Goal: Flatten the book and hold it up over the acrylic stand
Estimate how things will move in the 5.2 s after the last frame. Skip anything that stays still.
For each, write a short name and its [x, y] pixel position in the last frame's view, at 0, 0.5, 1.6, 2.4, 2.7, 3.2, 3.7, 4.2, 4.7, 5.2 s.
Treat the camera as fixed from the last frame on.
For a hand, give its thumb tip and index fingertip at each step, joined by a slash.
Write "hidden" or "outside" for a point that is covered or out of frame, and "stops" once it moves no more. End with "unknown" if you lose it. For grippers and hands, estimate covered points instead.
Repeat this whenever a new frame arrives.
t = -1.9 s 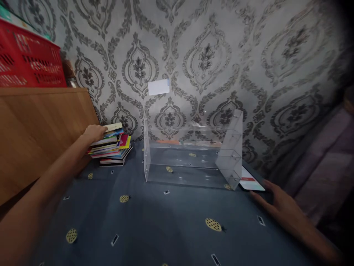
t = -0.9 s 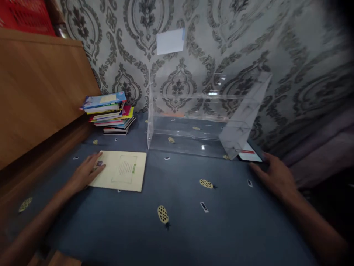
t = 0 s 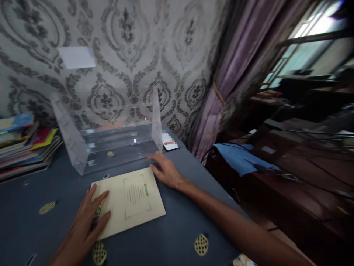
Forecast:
cream and green paperback book: [126, 201] [132, 196] [132, 195] [143, 212] [143, 210] [142, 212] [143, 213] [142, 208] [142, 210] [125, 201]
left hand: [104, 211]/[108, 190] [126, 197]/[132, 180] [125, 228]/[131, 204] [120, 200]/[125, 189] [122, 200]/[127, 187] [122, 199]/[127, 187] [123, 199]/[128, 185] [160, 211]/[166, 196] [173, 250]/[181, 230] [138, 242]/[130, 253]
right hand: [152, 165]/[147, 160] [138, 194]/[134, 179] [142, 179]/[138, 173] [165, 209]/[162, 207] [127, 193]/[120, 186] [146, 177]/[140, 168] [150, 171]/[141, 166] [150, 170]/[141, 165] [149, 170]/[141, 166] [156, 174]/[148, 171]

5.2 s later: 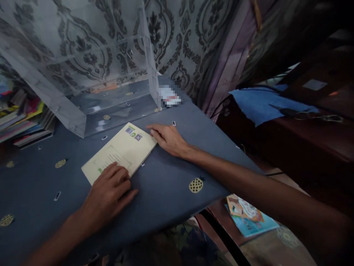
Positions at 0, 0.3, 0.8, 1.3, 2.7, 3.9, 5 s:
cream and green paperback book: [119, 157] [115, 159] [118, 151] [120, 151] [118, 156] [123, 155] [123, 151]
left hand: [133, 186]/[128, 193] [135, 164]/[135, 154] [139, 159]/[141, 148] [138, 155]/[141, 149] [109, 149]/[109, 143] [133, 186]/[138, 175] [137, 174]/[145, 167]
right hand: [151, 131]/[144, 129] [153, 134]/[144, 132] [153, 134]/[143, 133] [153, 130]/[146, 132] [150, 141]/[145, 143] [143, 149]/[136, 144] [148, 162]/[139, 161]

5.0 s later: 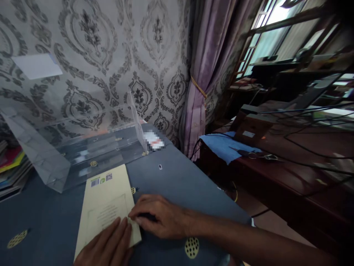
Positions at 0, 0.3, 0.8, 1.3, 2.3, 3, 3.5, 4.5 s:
cream and green paperback book: [108, 208] [110, 206] [109, 209] [108, 211] [107, 207] [107, 210] [109, 208] [91, 226]
left hand: [122, 240]/[132, 228] [125, 238]/[131, 226] [123, 240]/[130, 227] [124, 242]/[130, 230] [87, 208]/[94, 194] [86, 211]/[92, 196] [87, 211]/[94, 196] [125, 204]/[126, 199]
right hand: [136, 221]/[126, 221] [135, 214]/[126, 215] [135, 213]/[127, 216] [135, 217]/[129, 222] [125, 187]/[119, 182] [125, 192]/[119, 188] [124, 177]/[119, 172] [140, 180]/[134, 171]

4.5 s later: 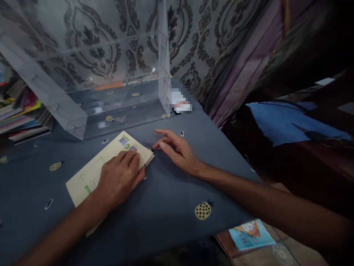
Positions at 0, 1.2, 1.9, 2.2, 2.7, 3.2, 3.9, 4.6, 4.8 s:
cream and green paperback book: [109, 174] [116, 173] [117, 167] [117, 169] [114, 175] [117, 173] [123, 164] [117, 168] [118, 168]
left hand: [141, 162]/[142, 158] [112, 165]/[108, 154] [134, 198]/[135, 184] [133, 198]/[137, 189] [129, 189]/[136, 173] [129, 141]/[132, 133] [103, 146]/[112, 138] stops
right hand: [159, 143]/[152, 132] [143, 145]/[134, 141] [143, 164]/[132, 156] [150, 175]/[138, 171] [142, 198]/[138, 196] [143, 196]/[138, 193] [133, 141]/[128, 132] [142, 200]/[130, 191] [142, 202]/[131, 192]

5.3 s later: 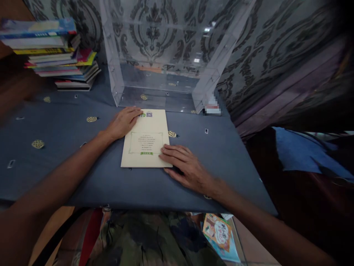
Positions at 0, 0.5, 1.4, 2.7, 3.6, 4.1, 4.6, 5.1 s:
cream and green paperback book: [146, 137] [147, 137] [148, 137] [148, 137] [151, 180] [152, 182] [163, 109] [168, 111]
left hand: [138, 117]/[144, 113] [138, 117]/[144, 113] [139, 117]/[145, 113] [138, 117]/[145, 113] [141, 146]/[151, 141] [141, 143]/[149, 147] unknown
right hand: [165, 168]/[157, 158] [164, 146]/[157, 140] [167, 149]/[159, 141] [167, 150]/[157, 142] [175, 205]/[161, 193] [189, 217]/[178, 190] [188, 116]/[177, 118] [195, 105]/[177, 114]

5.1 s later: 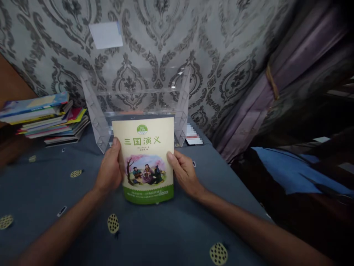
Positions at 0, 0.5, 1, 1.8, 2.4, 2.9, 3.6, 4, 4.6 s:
cream and green paperback book: [145, 160] [144, 179] [132, 202] [128, 207] [124, 195] [128, 193] [129, 194] [125, 192] [128, 201]
left hand: [118, 135]/[130, 131] [127, 153]/[133, 154] [132, 160]/[133, 155] [158, 217]/[157, 191] [147, 203]/[150, 186] [150, 201]/[151, 186] [149, 198]/[153, 189] [147, 205]/[149, 191] [101, 215]/[113, 189]
right hand: [166, 153]/[156, 159] [158, 164]/[160, 177] [152, 189]/[155, 210] [164, 169]/[158, 169] [168, 168]/[160, 166] [169, 169]/[161, 168] [170, 169]/[162, 168] [167, 175]/[161, 179] [164, 172]/[156, 170]

